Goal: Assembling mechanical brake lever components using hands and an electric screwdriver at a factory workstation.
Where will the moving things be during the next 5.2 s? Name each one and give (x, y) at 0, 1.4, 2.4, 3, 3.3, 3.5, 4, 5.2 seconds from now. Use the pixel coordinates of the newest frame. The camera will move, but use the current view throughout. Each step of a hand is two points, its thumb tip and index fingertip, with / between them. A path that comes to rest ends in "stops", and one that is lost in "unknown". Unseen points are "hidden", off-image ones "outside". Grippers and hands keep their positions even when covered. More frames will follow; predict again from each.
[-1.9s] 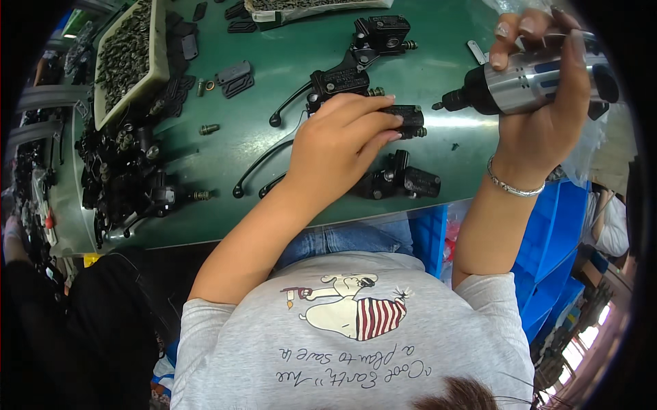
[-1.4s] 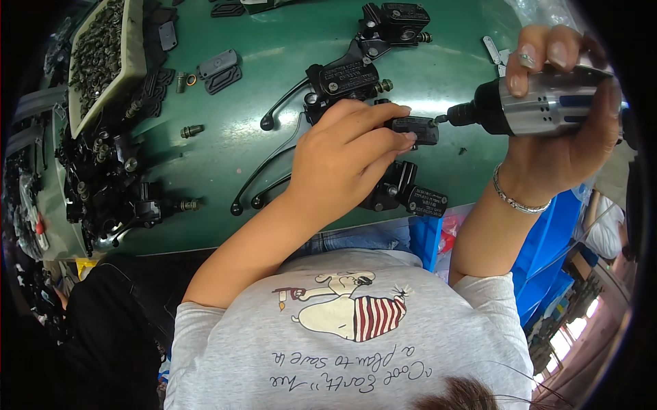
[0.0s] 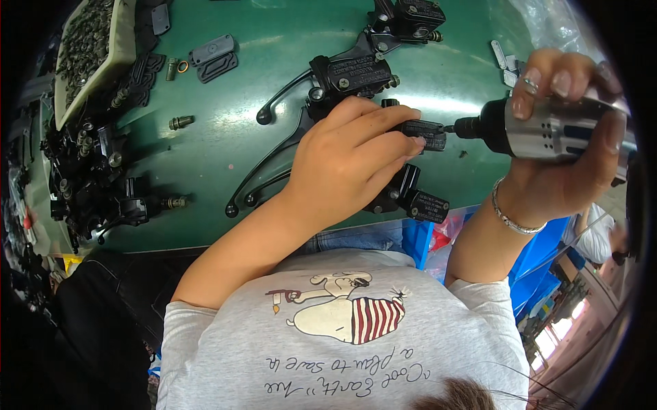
silver electric screwdriver: (549, 128) (532, 176) (508, 179) (481, 179) (489, 213) (565, 199) (579, 67) (546, 72)
black brake lever assembly: (400, 135) (387, 154) (385, 160) (393, 157) (397, 157) (396, 155) (384, 173) (384, 173)
black brake lever assembly: (344, 78) (344, 78) (344, 78) (344, 78) (344, 78) (344, 78) (362, 84) (374, 112)
left hand: (402, 155)/(409, 146) (409, 164)/(414, 146) (413, 173)/(418, 154) (406, 170)/(426, 132) (407, 171)/(424, 137) (402, 162)/(419, 128) (360, 115)/(366, 87) (370, 135)/(368, 121)
right hand: (617, 181)/(598, 96) (613, 272)/(624, 167) (567, 301)/(560, 314) (526, 317)/(563, 243) (544, 274)/(564, 224) unknown

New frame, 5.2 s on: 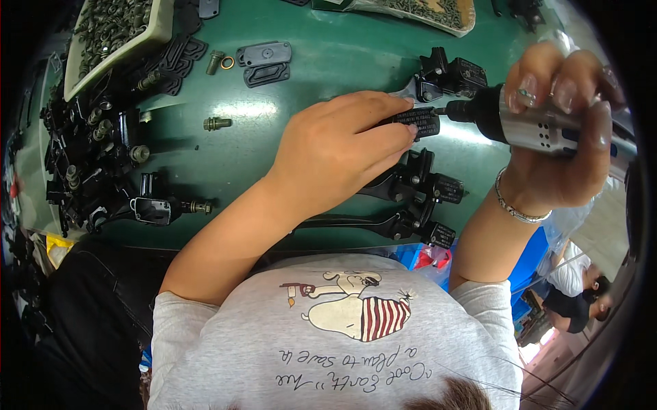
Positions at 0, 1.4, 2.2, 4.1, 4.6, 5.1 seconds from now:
silver electric screwdriver: (539, 120) (525, 100) (524, 145) (598, 143) (569, 107) (570, 133)
black brake lever assembly: (398, 123) (394, 114) (389, 126) (399, 119) (389, 162) (389, 162)
black brake lever assembly: (443, 79) (443, 79) (443, 79) (443, 79) (464, 85) (458, 105)
left hand: (396, 143)/(399, 132) (393, 135)/(397, 126) (401, 139)/(403, 122) (388, 133)/(403, 109) (450, 93)/(460, 75) (440, 111)/(450, 99)

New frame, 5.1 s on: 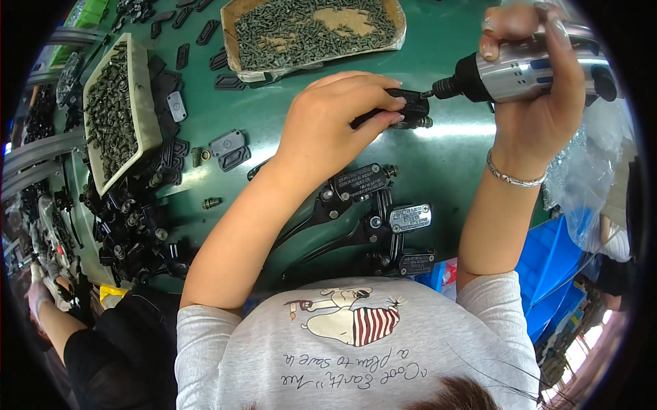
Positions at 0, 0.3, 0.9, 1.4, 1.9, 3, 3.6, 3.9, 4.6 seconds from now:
silver electric screwdriver: (518, 72) (515, 79) (498, 92) (510, 88) (480, 92) (414, 98) (451, 107) (415, 84) (518, 206)
black brake lever assembly: (390, 261) (390, 261) (390, 261) (390, 261) (390, 261) (390, 261) (390, 261) (390, 261) (367, 190)
black brake lever assembly: (380, 223) (380, 223) (380, 223) (380, 223) (380, 223) (380, 223) (380, 223) (380, 223) (349, 152)
black brake lever assembly: (344, 190) (344, 190) (344, 190) (344, 190) (344, 190) (344, 190) (344, 190) (344, 190) (314, 116)
black brake lever assembly: (390, 109) (389, 113) (392, 122) (386, 116) (383, 114) (387, 118) (404, 129) (383, 114) (319, 58)
left hand: (389, 118)/(391, 103) (385, 120)/(390, 107) (392, 132)/(394, 119) (388, 130)/(387, 115) (397, 131)/(392, 109) (400, 131)/(397, 98) (409, 148)/(413, 106) (380, 129)/(388, 100) (292, 170)/(275, 115)
right hand: (554, 24)/(532, 3) (553, 13)/(535, 5) (518, 13)/(504, 10) unknown

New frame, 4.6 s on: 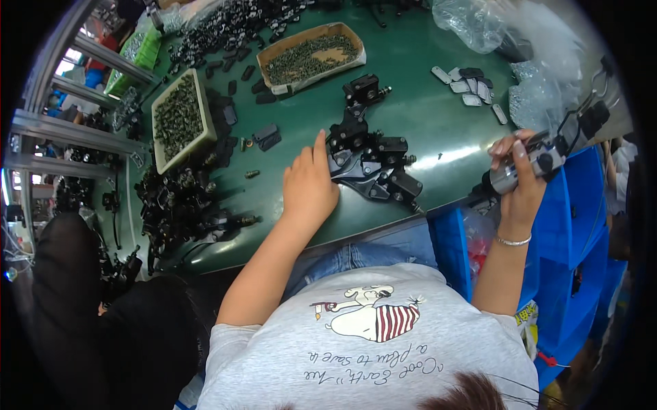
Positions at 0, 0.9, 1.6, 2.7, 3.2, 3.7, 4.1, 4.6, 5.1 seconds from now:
silver electric screwdriver: (524, 167) (587, 130) (571, 97) (509, 123) (483, 71) stops
black brake lever assembly: (388, 187) (436, 162) outside hidden hidden hidden hidden hidden hidden
black brake lever assembly: (375, 157) (398, 125) outside hidden hidden hidden hidden hidden hidden
black brake lever assembly: (349, 133) (366, 105) outside hidden hidden hidden hidden hidden hidden
left hand: (334, 190)/(321, 138) (353, 177)/(343, 172) outside (225, 217)/(192, 210) (234, 205)/(217, 187) (244, 162)/(212, 146) (235, 122)/(209, 112) (234, 119)/(210, 108) (238, 139)/(214, 128)
right hand: (517, 145)/(518, 136) (538, 149)/(544, 135) (541, 128)/(548, 122) (528, 118)/(497, 92) (525, 264)/(550, 249) outside (410, 372)/(404, 379) (416, 366)/(407, 373) (445, 337)/(437, 341)

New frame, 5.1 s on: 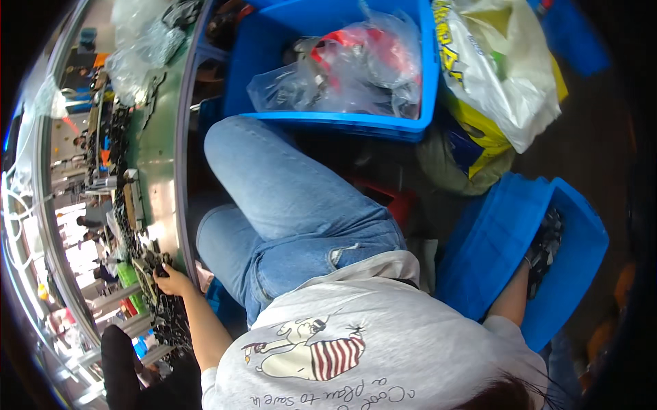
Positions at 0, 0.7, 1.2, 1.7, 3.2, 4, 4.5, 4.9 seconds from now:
black brake lever assembly: hidden hidden hidden hidden (182, 271) (157, 205) stops
black brake lever assembly: hidden hidden hidden hidden (175, 263) (147, 201) (151, 197) (150, 218)
black brake lever assembly: hidden hidden hidden hidden (159, 260) (165, 266) (171, 259) (145, 214)
handful of black cover plates: hidden hidden hidden (552, 263) (160, 64) (113, 140) stops
left hand: (162, 266)/(153, 273) (169, 262)/(158, 270) (171, 261)/(160, 269) (162, 260)/(152, 271) (202, 277)/(171, 270) (161, 258)/(149, 257) (172, 263)/(161, 261) (150, 217)/(139, 216)
right hand: (483, 178)/(489, 189) (481, 160)/(482, 163) (529, 215)/(525, 211) (557, 264)/(555, 259) (162, 63)/(161, 56) (144, 197)/(136, 191) (155, 190)/(144, 191) (165, 203)/(144, 200)

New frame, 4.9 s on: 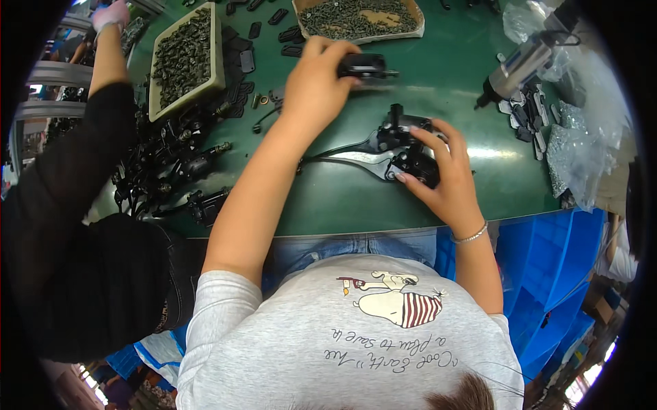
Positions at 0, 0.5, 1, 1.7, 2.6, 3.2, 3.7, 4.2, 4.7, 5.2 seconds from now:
black brake lever assembly: (354, 68) (410, 103) stops
black reservoir cover plate: hidden hidden (497, 87) (441, 129) (417, 180) (419, 165) (418, 167) (426, 172) (421, 169) (420, 168)
black reservoir cover plate: hidden hidden hidden (415, 143) (415, 143) (415, 143) (415, 143) (411, 142) (418, 137) (445, 189)
black rubber gasket: (290, 99) (293, 109) (295, 118) (384, 147) (410, 180) hidden hidden hidden hidden hidden
black rubber gasket: (296, 131) (296, 131) (296, 131) (296, 131) (296, 131) (284, 128) (277, 129) (417, 212) (413, 209) (411, 203)
left hand: (353, 83)/(351, 56) (335, 103)/(338, 73) (291, 123)/(295, 109) (366, 148)/(372, 135) (391, 183)/(384, 164) (280, 140)/(269, 125) (277, 138)/(265, 130) (406, 220)/(403, 204) (404, 218)/(399, 202) (403, 213)/(397, 199)
right hand: (408, 174)/(417, 133) (435, 130)/(434, 97) (497, 90)/(500, 74) (438, 125)/(428, 108) (416, 186)/(415, 174) (428, 162)/(431, 157) (424, 163)/(417, 156) (421, 147)/(421, 129) (448, 159)/(444, 143) (459, 215)/(459, 196)

